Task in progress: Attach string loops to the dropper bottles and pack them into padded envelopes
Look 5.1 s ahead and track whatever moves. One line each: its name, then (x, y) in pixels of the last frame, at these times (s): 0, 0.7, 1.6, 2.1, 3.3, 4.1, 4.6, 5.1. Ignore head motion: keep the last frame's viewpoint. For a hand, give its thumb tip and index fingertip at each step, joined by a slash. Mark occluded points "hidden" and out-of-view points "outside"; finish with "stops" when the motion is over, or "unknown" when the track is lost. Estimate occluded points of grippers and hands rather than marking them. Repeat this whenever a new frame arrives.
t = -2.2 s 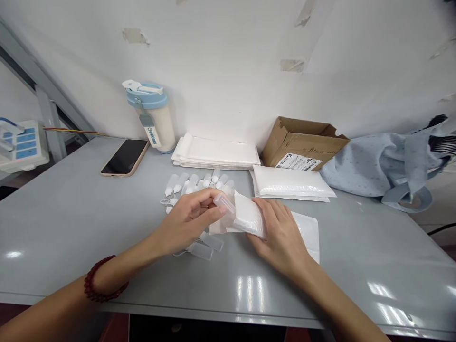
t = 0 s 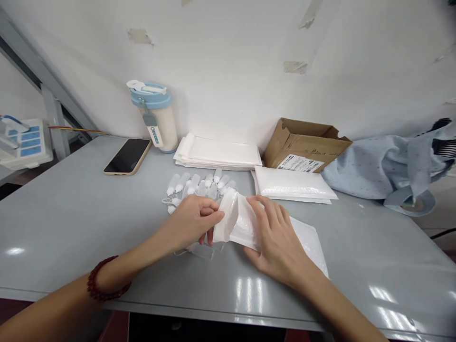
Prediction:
white padded envelope: (271, 231) (280, 234) (285, 238) (283, 238) (299, 176) stops
left hand: (227, 214)/(222, 226) (234, 211)/(238, 217) (236, 231)/(243, 225) (235, 229)/(239, 230) (282, 177)/(278, 181) (250, 170)/(239, 175) (227, 162)/(220, 159) (219, 154)/(218, 157)
right hand: (250, 238)/(246, 200) (253, 228)/(241, 211) (260, 243)/(245, 235) (254, 234)/(240, 230) (281, 192)/(294, 174) (290, 191)/(287, 177) (284, 193)/(287, 179) (282, 195)/(283, 181)

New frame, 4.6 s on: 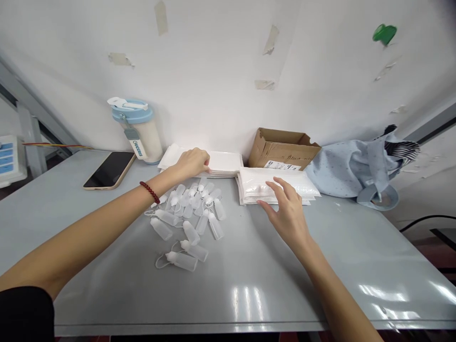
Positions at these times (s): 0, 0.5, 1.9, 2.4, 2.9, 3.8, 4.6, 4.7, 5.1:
white padded envelope: (204, 159) (204, 158) (222, 239) (235, 245) (246, 229) (241, 234) (238, 240) (237, 234) (239, 228)
clear dropper bottle: (183, 261) (183, 261) (183, 261) (183, 261) (183, 261) (194, 222) hidden hidden hidden
left hand: (211, 171)/(205, 168) (203, 163)/(203, 166) (198, 219)/(205, 214) (210, 231)/(215, 221) (183, 238)/(181, 239) (184, 228)/(183, 226) (201, 228)/(212, 226) (193, 216)/(202, 214) (177, 230)/(188, 231)
right hand: (263, 198)/(265, 184) (262, 200)/(262, 186) (224, 261)/(221, 211) (228, 254)/(220, 208) (238, 233)/(234, 199) (233, 241)/(227, 205) (228, 246)/(223, 211) (230, 243)/(226, 208) (234, 231)/(237, 201)

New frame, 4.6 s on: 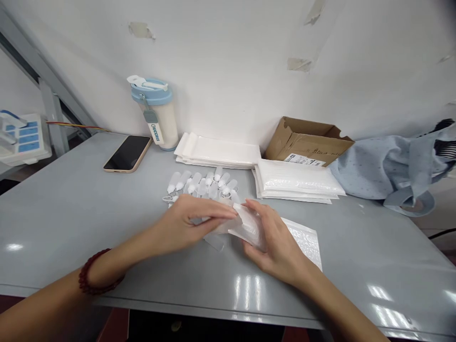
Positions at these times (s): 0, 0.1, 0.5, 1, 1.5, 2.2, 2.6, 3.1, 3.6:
white padded envelope: (269, 235) (268, 229) (271, 223) (272, 223) (268, 230) (269, 237) (269, 237) (274, 240) (275, 237)
clear dropper bottle: (215, 241) (215, 241) (215, 241) (215, 241) (215, 241) (215, 241) (215, 241) (215, 241) (209, 254)
clear dropper bottle: (209, 223) (209, 223) (209, 223) (211, 222) (220, 205) (228, 220) (231, 220) (235, 222) hidden
left hand: (224, 218)/(235, 217) (215, 206)/(224, 204) (195, 218)/(205, 219) (200, 218)/(209, 216) (208, 208)/(216, 203) (226, 220)/(233, 219) (220, 216)/(231, 219) (211, 216)/(222, 219) (195, 242)/(203, 249)
right hand: (248, 239)/(245, 203) (250, 236)/(249, 200) (255, 224)/(262, 193) (254, 225)/(261, 192) (250, 234)/(248, 200) (247, 239)/(242, 207) (246, 238)/(242, 207) (245, 238)/(243, 207) (249, 237)/(248, 211)

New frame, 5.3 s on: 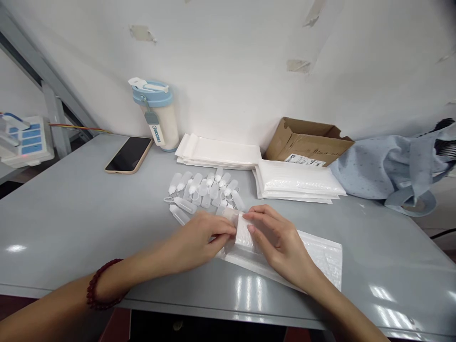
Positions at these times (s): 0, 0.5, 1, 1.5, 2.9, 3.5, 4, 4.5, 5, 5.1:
white padded envelope: (281, 253) (279, 253) (277, 251) (262, 247) (279, 255) (299, 249) (336, 210) (310, 171) stops
left hand: (226, 235)/(232, 252) (222, 247)/(258, 252) (230, 228)/(242, 221) (226, 228)/(211, 234) (239, 241)/(220, 247) (248, 254)/(240, 260) (267, 217)/(267, 208) (278, 173)/(279, 168) (273, 170)/(270, 165) (268, 166)/(266, 164)
right hand: (252, 227)/(241, 220) (253, 225)/(240, 220) (249, 230)/(244, 215) (248, 234)/(243, 220) (241, 234)/(243, 209) (261, 233)/(260, 238) (263, 248)/(260, 259) (301, 188)/(284, 187) (302, 187)/(287, 184) (302, 187)/(288, 183)

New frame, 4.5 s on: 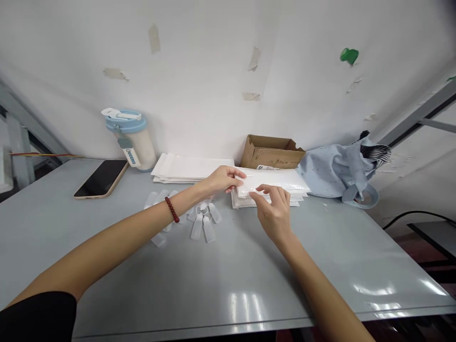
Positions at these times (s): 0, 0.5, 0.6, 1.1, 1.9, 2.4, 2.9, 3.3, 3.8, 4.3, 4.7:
white padded envelope: (195, 166) (195, 166) (195, 166) (195, 166) (196, 167) (193, 161) (193, 214) (214, 243) (218, 228) (227, 250) (240, 242)
left hand: (245, 184)/(246, 180) (241, 182)/(239, 178) (237, 179)/(236, 177) (196, 174)/(192, 174) (198, 175)/(198, 177) (185, 164)/(188, 167) (199, 232)/(210, 221) (219, 272)/(225, 255) (182, 213)/(189, 208) (202, 253)/(207, 249) (207, 238)/(205, 251)
right hand: (264, 196)/(250, 196) (267, 195)/(255, 193) (266, 195)/(255, 192) (252, 203)/(244, 198) (246, 206)/(241, 205) (248, 201)/(249, 189) (248, 224)/(251, 197) (224, 279)/(217, 213) (236, 256)/(223, 206) (212, 270)/(206, 217) (229, 253)/(218, 219)

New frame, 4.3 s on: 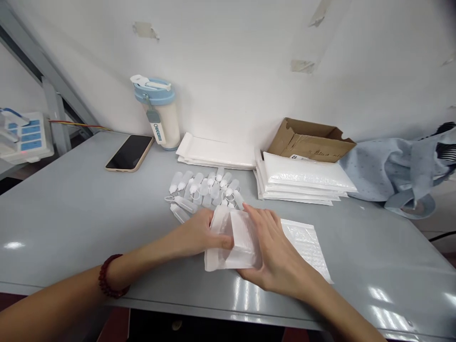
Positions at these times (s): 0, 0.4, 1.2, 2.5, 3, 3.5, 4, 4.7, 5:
white padded envelope: (267, 245) (283, 238) (296, 229) (282, 237) (284, 244) (292, 222) (293, 224) (288, 235) (291, 239)
clear dropper bottle: hidden hidden (223, 214) (241, 221) hidden hidden hidden hidden hidden
clear dropper bottle: (234, 217) (234, 217) (234, 217) hidden hidden (234, 216) (239, 244) (221, 210) (226, 221)
left hand: (232, 241)/(236, 237) (239, 227)/(234, 239) (226, 226)/(222, 229) (229, 220)/(234, 218) (231, 230)/(245, 233) (218, 224)/(241, 222) (232, 247)/(246, 242) (227, 213)/(228, 200) (229, 227)/(236, 224)
right hand: (241, 259)/(240, 205) (259, 244)/(250, 208) (267, 227)/(262, 201) (251, 237)/(247, 208) (247, 243)/(242, 210) (266, 218)/(269, 190) (262, 219)/(263, 193) (254, 232)/(248, 205) (252, 237)/(244, 207)

